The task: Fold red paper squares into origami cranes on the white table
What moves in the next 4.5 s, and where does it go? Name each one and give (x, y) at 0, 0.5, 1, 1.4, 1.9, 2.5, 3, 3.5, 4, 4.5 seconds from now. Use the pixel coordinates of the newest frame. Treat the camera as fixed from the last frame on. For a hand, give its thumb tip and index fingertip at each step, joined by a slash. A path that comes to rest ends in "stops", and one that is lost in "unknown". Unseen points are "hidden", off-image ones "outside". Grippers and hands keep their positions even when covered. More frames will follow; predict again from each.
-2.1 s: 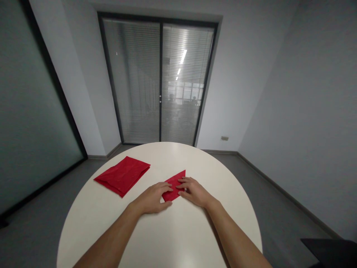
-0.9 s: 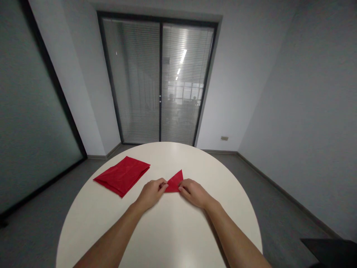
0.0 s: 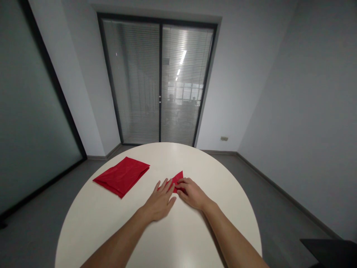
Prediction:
left hand: (176, 198)/(175, 185) (176, 200)/(176, 186) (172, 196)/(173, 183) (169, 192)/(174, 184) (167, 194)/(171, 185) (179, 204)/(178, 188) (178, 203)/(177, 188) (171, 194)/(170, 188) (167, 193)/(176, 192) (169, 192)/(177, 192)
right hand: (179, 191)/(174, 188) (181, 191)/(173, 182) (180, 191)/(173, 178) (179, 190)/(172, 182) (177, 192)/(172, 185) (181, 185)/(183, 176) (181, 188)/(180, 177) (182, 188)/(181, 181) (182, 187)/(184, 187) (180, 186)/(181, 184)

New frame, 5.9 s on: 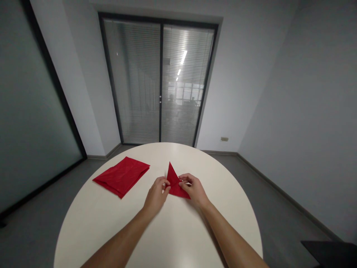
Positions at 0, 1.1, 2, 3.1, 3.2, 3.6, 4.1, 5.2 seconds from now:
left hand: (168, 187)/(169, 185) (160, 185)/(166, 182) (173, 182)/(174, 179) (169, 183)/(171, 174) (168, 183)/(171, 173) (162, 187)/(171, 181) (167, 188)/(173, 187) (173, 200)/(178, 190)

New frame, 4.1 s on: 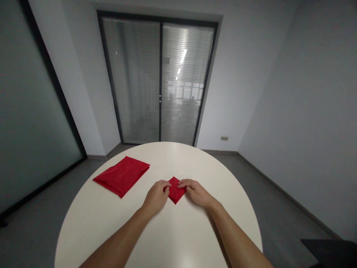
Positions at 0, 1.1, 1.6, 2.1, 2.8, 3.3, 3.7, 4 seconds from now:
left hand: (166, 188)/(172, 187) (173, 200)/(178, 190) (170, 197)/(174, 187) (169, 197)/(175, 187) (170, 189)/(176, 185) (171, 195)/(176, 192) stops
right hand: (187, 189)/(176, 188) (180, 189)/(174, 184) (181, 190)/(176, 183) (181, 189)/(175, 181) (177, 195)/(174, 183) (180, 190)/(176, 182) stops

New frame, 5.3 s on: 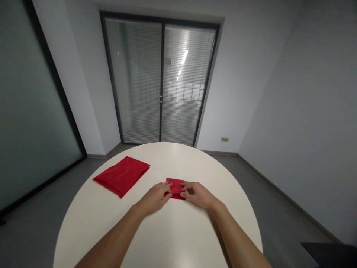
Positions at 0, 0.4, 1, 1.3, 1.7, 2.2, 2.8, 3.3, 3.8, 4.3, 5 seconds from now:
left hand: (171, 195)/(175, 191) (169, 192)/(171, 196) (170, 194)/(177, 188) (172, 196)/(178, 193) (174, 201)/(181, 196) (173, 199)/(180, 190) (174, 201)/(178, 190) (172, 201)/(175, 193) (171, 195)/(172, 196) (169, 188)/(171, 188) (167, 189)/(175, 187)
right hand: (181, 194)/(181, 196) (183, 189)/(181, 194) (184, 189)/(178, 187) (181, 190)/(177, 191) (180, 192)/(174, 187) (179, 200)/(176, 181) (180, 193)/(173, 190) (181, 197)/(177, 197) (181, 194)/(177, 196) stops

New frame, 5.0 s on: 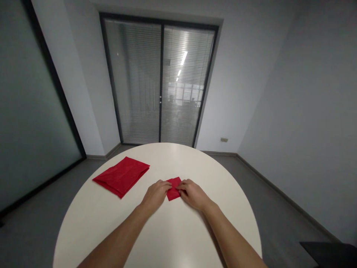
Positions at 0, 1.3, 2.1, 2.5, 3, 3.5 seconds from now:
small folded red origami paper: (174, 188) (175, 191) (175, 189) (176, 191) (177, 193) (177, 196)
left hand: (166, 190)/(174, 188) (175, 197)/(177, 188) (171, 194)/(176, 188) (173, 198)/(177, 192) (174, 201)/(179, 196) (172, 196)/(177, 194)
right hand: (182, 192)/(176, 194) (178, 199)/(176, 194) (176, 199)/(176, 191) (178, 189)/(177, 181) (181, 188)/(177, 180) (179, 188)/(177, 189)

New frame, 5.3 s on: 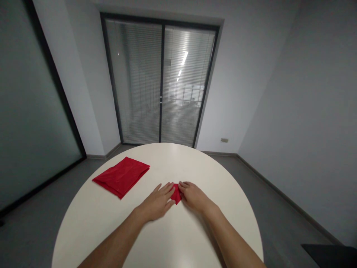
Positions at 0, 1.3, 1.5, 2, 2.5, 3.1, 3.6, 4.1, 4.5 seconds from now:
left hand: (173, 201)/(178, 190) (175, 197)/(175, 181) (174, 197)/(176, 182) (173, 195)/(174, 180) (172, 194)/(173, 180) (169, 194)/(171, 179) (167, 191)/(170, 181) (167, 185)/(169, 185) (168, 184)/(171, 185)

